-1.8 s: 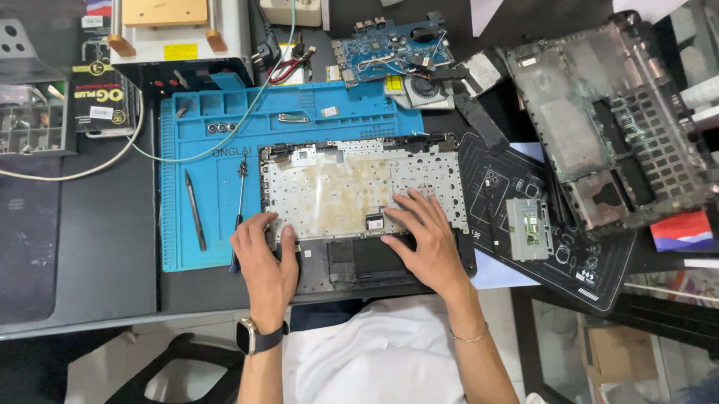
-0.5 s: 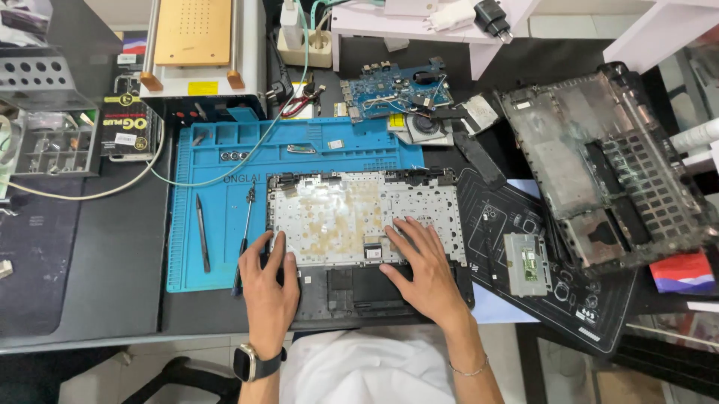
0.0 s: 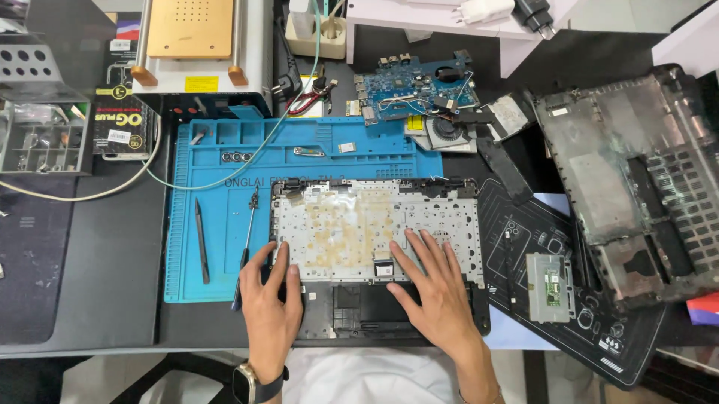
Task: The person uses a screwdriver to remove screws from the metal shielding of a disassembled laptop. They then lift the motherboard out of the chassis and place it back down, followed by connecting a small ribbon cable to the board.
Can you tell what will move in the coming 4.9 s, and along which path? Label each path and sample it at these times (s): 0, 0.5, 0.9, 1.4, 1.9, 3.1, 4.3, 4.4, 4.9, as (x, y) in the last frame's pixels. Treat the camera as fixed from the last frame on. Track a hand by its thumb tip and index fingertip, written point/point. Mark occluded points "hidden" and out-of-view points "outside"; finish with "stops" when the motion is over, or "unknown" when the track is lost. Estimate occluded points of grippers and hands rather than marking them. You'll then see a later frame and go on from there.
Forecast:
blue laptop motherboard: (413, 88) (413, 88) (413, 88) (413, 88) (413, 88) (413, 88) (398, 97) (395, 103) (374, 176)
small black plastic piece: (448, 74) (448, 74) (448, 74) (448, 74) (448, 74) (448, 74) (444, 73) (444, 77) (445, 180)
left hand: (293, 270)/(285, 246) (292, 268)/(284, 240) (292, 268)/(281, 237) (352, 347)/(348, 312) (349, 340)/(342, 317) (352, 293)/(346, 273) (354, 121)/(359, 126) (347, 136)/(352, 139) (319, 223)/(318, 215)
right hand: (390, 286)/(393, 242) (386, 285)/(392, 238) (385, 284)/(392, 237) (400, 349)/(401, 317) (402, 344)/(407, 322) (401, 345)/(413, 324) (401, 351)/(412, 328) (402, 347)/(413, 327) (457, 253)/(486, 217)

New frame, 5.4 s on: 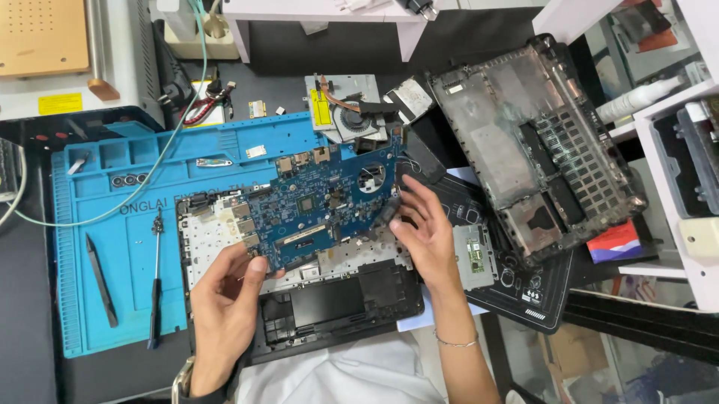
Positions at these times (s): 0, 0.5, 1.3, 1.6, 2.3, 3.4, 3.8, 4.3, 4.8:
blue laptop motherboard: (317, 202) (294, 207) (188, 309) (215, 294) (252, 263) (261, 251) (262, 252) (266, 250) (270, 248)
small black plastic piece: (388, 211) (439, 222) hidden hidden hidden hidden hidden hidden hidden
keyboard ribbon cable with white label: (309, 269) (309, 269) (322, 275) (316, 274) (326, 271) (319, 276) (318, 280) (318, 281) (309, 280)
left hand: (262, 262)/(263, 249) (238, 278)/(234, 265) (117, 387)/(126, 367) (152, 361)/(155, 346) (182, 309)/(185, 301) (204, 297)/(183, 289) (203, 300)/(186, 289) (204, 302)/(187, 287) (211, 303)/(189, 285)
right hand: (391, 224)/(411, 177) (432, 222)/(439, 202) (320, 289)/(318, 256) (321, 286)/(324, 278) (327, 285)/(330, 276) (328, 282)/(324, 265) (327, 287)/(326, 273) (325, 288)/(329, 272) (332, 277)/(333, 258)

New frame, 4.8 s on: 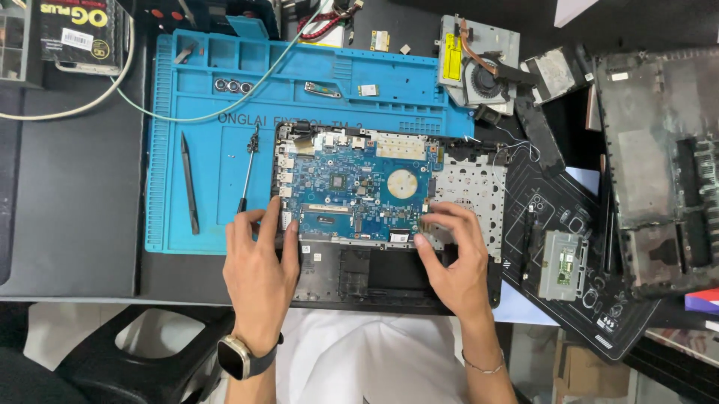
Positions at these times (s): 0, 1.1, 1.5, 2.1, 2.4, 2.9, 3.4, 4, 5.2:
left hand: (293, 225)/(276, 200) (291, 227)/(274, 214) (285, 220)/(271, 210) stops
right hand: (418, 239)/(426, 220) (422, 239)/(432, 221) (423, 239)/(430, 221) (423, 245)/(431, 224) (421, 246)/(428, 225) (416, 247)/(422, 226) (416, 246)/(423, 223) (412, 251)/(416, 226) (412, 255)/(415, 228)

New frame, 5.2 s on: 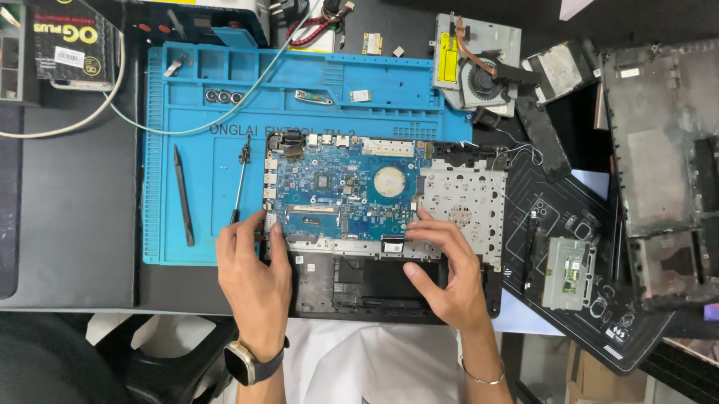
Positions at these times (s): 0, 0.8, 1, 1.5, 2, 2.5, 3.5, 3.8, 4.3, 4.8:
left hand: (276, 229)/(260, 215) (279, 208)/(265, 183) (277, 209)/(268, 184) (274, 203)/(264, 181) (271, 187)/(263, 169) (280, 193)/(269, 168) (371, 192)/(357, 152) (375, 189)/(356, 150) (409, 197)/(415, 154) (412, 197)/(416, 153)
right hand: (407, 266)/(410, 238) (404, 263)/(406, 235) (407, 263)/(409, 236) (408, 263)/(409, 237) (404, 263)/(406, 235) (402, 255)/(405, 230) (400, 251)/(401, 227) (403, 249)/(407, 220) (403, 249)/(410, 213) (416, 236)/(420, 209)

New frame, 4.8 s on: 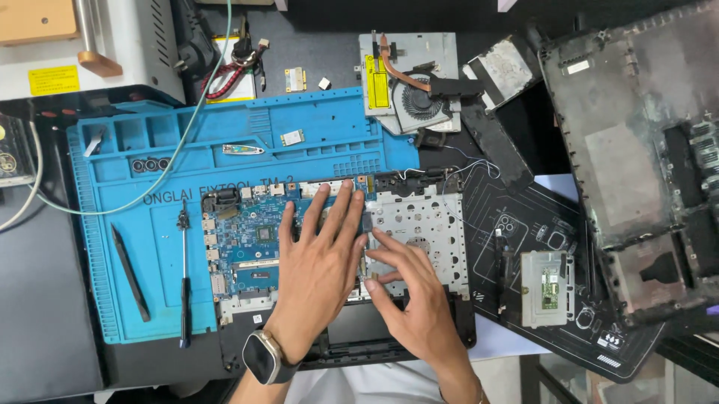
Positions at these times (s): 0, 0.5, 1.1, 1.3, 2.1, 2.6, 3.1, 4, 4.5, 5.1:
blue laptop motherboard: (286, 236) (288, 232) (288, 231) (291, 230) (299, 237) (301, 237) (293, 249) (278, 251) (283, 244) (289, 255)
left hand: (360, 240)/(356, 192) (347, 231)/(353, 188) (368, 227)/(354, 182) (353, 215)/(353, 175) (335, 204)/(353, 178) (325, 197)/(346, 178) (315, 201)/(327, 180) (330, 204)/(334, 185) (344, 205)/(348, 191) (314, 233)/(314, 210)
right hand: (370, 282)/(372, 251) (370, 288)/(368, 256) (374, 287)/(374, 244) (381, 285)/(380, 243) (398, 260)/(389, 206) (385, 255)/(396, 204) (375, 247)/(382, 205) (365, 305)/(368, 289) (372, 306)/(368, 290) (378, 297)/(378, 275)

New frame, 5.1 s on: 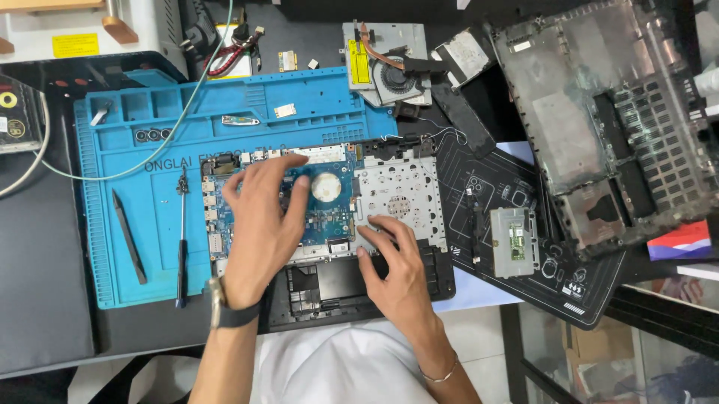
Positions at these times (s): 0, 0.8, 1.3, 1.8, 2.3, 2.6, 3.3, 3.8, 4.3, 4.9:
left hand: (303, 180)/(302, 161) (272, 265)/(264, 232) (224, 241)/(194, 205) (224, 231)/(191, 202) (210, 233)/(189, 206) (212, 233)/(189, 205) (201, 230)/(189, 214) (233, 279)/(211, 244) (230, 274)/(212, 246) (229, 273)/(208, 246)
right hand: (363, 249)/(362, 227) (350, 254)/(351, 226) (349, 252)/(351, 223) (346, 252)/(348, 226) (346, 240)/(356, 220) (347, 237)/(361, 200) (352, 237)/(365, 200) (354, 237)/(362, 202) (348, 235)/(357, 201) (347, 235)/(357, 200)

